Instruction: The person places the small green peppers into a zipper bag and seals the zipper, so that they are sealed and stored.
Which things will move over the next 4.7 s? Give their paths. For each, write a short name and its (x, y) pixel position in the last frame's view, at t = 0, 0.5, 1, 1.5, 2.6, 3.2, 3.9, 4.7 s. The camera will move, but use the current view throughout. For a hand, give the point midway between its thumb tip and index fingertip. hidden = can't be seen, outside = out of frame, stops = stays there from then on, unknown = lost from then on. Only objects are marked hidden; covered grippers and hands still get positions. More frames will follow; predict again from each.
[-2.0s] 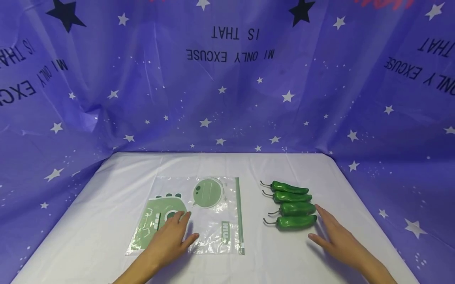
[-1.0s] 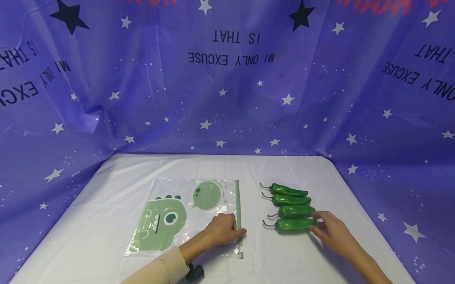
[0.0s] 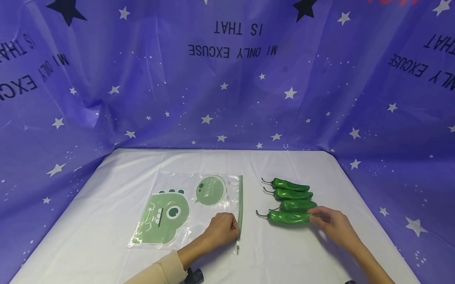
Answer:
clear zipper bag with green dinosaur print: (193, 211) (192, 210) (193, 210) (193, 209) (194, 209) (202, 200) (204, 202) (204, 210)
small green pepper: (288, 218) (272, 202) (267, 201) (261, 196) (251, 199) (241, 185) (240, 184) (233, 186)
left hand: (233, 232) (233, 232) (233, 228) (233, 230) (227, 207) (231, 205) (235, 205) (238, 206)
right hand: (308, 217) (292, 203) (284, 199) (277, 192) (266, 196) (256, 184) (254, 178) (246, 182)

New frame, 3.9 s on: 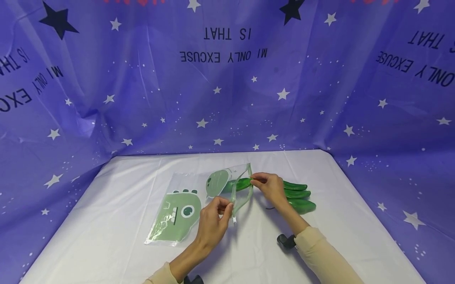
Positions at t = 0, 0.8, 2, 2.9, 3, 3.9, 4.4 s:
small green pepper: (235, 186) (228, 188) stops
small green pepper: (300, 206) (300, 206) (300, 206) (293, 207) (293, 208) (289, 199) (276, 187)
right hand: (250, 179) (243, 184) (303, 194) (312, 206) (312, 207) (309, 200) (295, 187)

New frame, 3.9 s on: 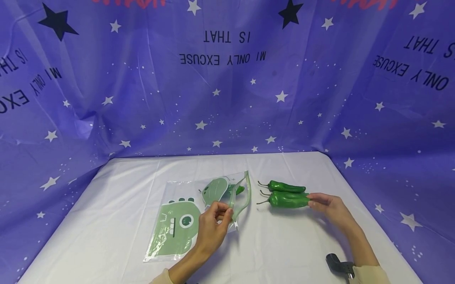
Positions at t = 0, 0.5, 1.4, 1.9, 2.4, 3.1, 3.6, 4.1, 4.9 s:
small green pepper: (288, 200) (275, 189) (248, 195) (241, 195) (238, 193) (232, 191) (229, 192) (228, 192) (228, 196)
right hand: (308, 201) (294, 189) (263, 194) (254, 193) (252, 190) (246, 189) (244, 191) (244, 192) (309, 189)

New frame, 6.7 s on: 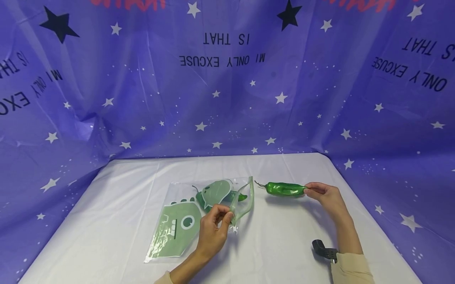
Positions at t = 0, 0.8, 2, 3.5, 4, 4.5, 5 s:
small green pepper: (284, 190) (265, 192) (252, 196) (241, 198) (237, 199) stops
right hand: (305, 190) (283, 187) (265, 192) (252, 195) (249, 197) (259, 190) (309, 185)

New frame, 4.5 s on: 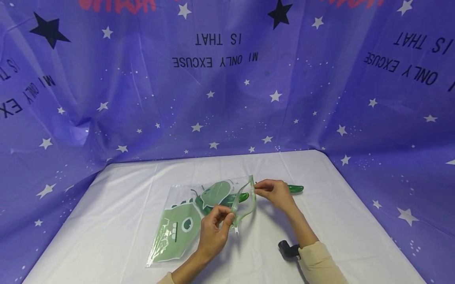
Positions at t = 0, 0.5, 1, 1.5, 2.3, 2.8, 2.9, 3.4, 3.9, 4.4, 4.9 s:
small green pepper: (294, 189) (294, 189) (279, 190) (279, 186) (280, 188) (266, 196) (263, 196) (254, 195) (242, 192) (240, 192) (237, 194)
right hand: (256, 189) (306, 183) (302, 190) (302, 186) (301, 182) (284, 188) (282, 188) (270, 190) (258, 190) (254, 190) (251, 190)

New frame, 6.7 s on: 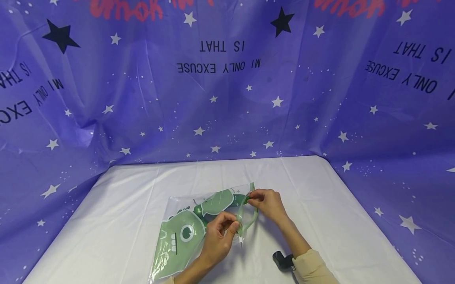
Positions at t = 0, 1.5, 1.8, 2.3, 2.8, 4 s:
clear zipper bag with green dinosaur print: (203, 229) (204, 230) (205, 230) (202, 224) (198, 208) (214, 222)
small green pepper: (233, 200) (229, 199) (229, 199) (227, 196) (222, 187) (242, 199)
left hand: (237, 224) (252, 245) (260, 273) (244, 232) (236, 215) (244, 257)
right hand: (248, 201) (244, 210) (245, 215) (244, 210) (243, 217) (264, 198)

